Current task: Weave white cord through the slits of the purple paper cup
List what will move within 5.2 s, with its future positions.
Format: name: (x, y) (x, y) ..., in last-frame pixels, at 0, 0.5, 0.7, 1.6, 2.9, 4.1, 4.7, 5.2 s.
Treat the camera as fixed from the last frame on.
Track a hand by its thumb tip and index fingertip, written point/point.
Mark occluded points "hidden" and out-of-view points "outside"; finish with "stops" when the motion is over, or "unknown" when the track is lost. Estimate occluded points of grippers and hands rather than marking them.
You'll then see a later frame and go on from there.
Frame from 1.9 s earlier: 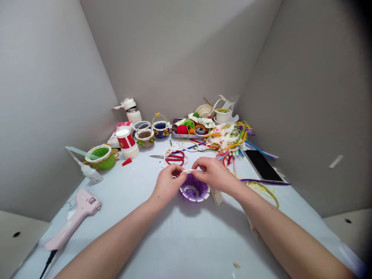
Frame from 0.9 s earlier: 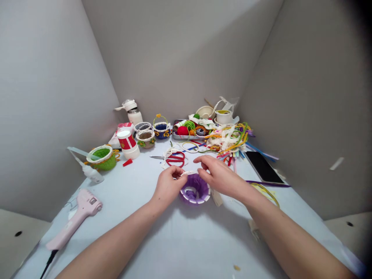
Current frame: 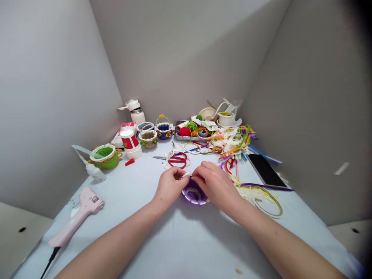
thin white cord: (188, 175) (189, 176) (188, 175) (188, 175) (199, 180) (200, 182) (212, 159) (206, 163)
white lace ribbon: hidden hidden hidden hidden (221, 194) (231, 192) (238, 193) (238, 193)
right hand: (195, 176)/(196, 180) (194, 177)/(195, 181) (195, 176)/(195, 181) (197, 179)/(199, 185) (187, 169)/(190, 170) (195, 173)/(196, 176) (237, 140)/(236, 141) (225, 145)/(222, 143)

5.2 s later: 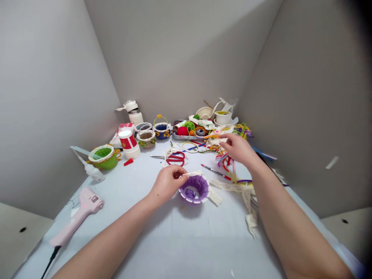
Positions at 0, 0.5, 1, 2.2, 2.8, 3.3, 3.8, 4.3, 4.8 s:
thin white cord: (203, 161) (191, 173) stops
white lace ribbon: (234, 188) (228, 186) (226, 186) (227, 186) (227, 187) (227, 187) (225, 187) stops
right hand: (221, 143)/(219, 142) (197, 172)/(195, 174) (197, 173)/(194, 173) (194, 165)/(194, 169) (194, 166)/(195, 171) (193, 167)/(194, 172) (193, 169)/(193, 174) (192, 171)/(191, 174) (193, 172)/(192, 170)

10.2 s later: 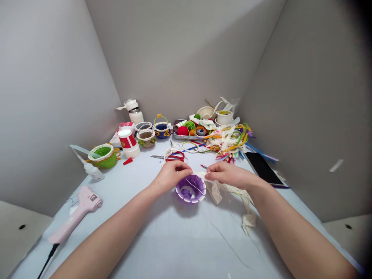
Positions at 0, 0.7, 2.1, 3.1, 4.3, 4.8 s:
white lace ribbon: (231, 191) (215, 197) (213, 200) (215, 201) (214, 197) (216, 202)
left hand: (193, 171)/(192, 172) (190, 172)/(190, 171) (63, 235)/(65, 223) (182, 167)/(183, 167) (185, 173)/(183, 175) (182, 178)/(182, 179)
right hand: (205, 178)/(214, 182) (193, 175)/(196, 179) (187, 173)/(192, 176) (190, 173)/(191, 177) (196, 167)/(194, 169) (196, 174)/(197, 174)

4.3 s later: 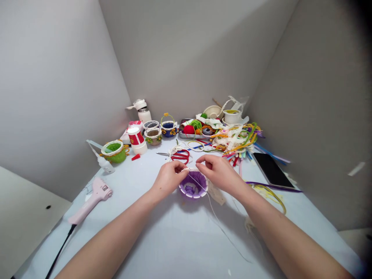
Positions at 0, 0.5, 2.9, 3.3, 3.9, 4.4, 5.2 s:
purple paper cup: (193, 184) (195, 188) (201, 186) (205, 188) (205, 187) (208, 189) (207, 189)
white lace ribbon: (216, 195) (217, 199) (240, 194) (232, 191) (199, 194) (205, 201) (206, 200)
left hand: (188, 170)/(187, 172) (184, 174)/(185, 176) (202, 197)/(202, 197) (208, 215)/(209, 190) (191, 194)/(192, 183) (196, 198)/(196, 186) (196, 196)/(191, 199)

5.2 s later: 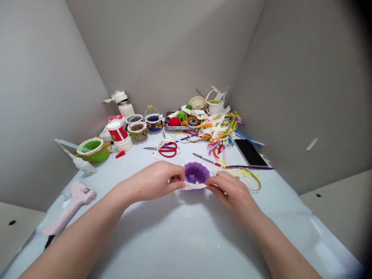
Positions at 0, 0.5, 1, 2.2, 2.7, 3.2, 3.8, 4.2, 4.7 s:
purple paper cup: (195, 176) (191, 174) (221, 149) (190, 176) (191, 175) stops
white lace ribbon: (195, 186) (188, 181) (197, 158) (170, 187) (179, 186) (187, 186) (190, 186) (188, 184) (191, 185)
left hand: (185, 184)/(181, 187) (176, 179)/(174, 179) (173, 154)/(175, 155) (167, 168)/(168, 169) (181, 188)/(178, 183) (186, 190)/(179, 189) (186, 189)/(180, 191) (181, 180)/(192, 184) (185, 185)/(187, 187)
right hand: (210, 185)/(208, 187) (205, 181)/(202, 184) (234, 159)/(231, 160) (199, 189)/(197, 192) (200, 189)/(198, 187) (201, 183)/(199, 184) (201, 186)/(198, 187) (201, 186)/(197, 186) (200, 192)/(197, 186)

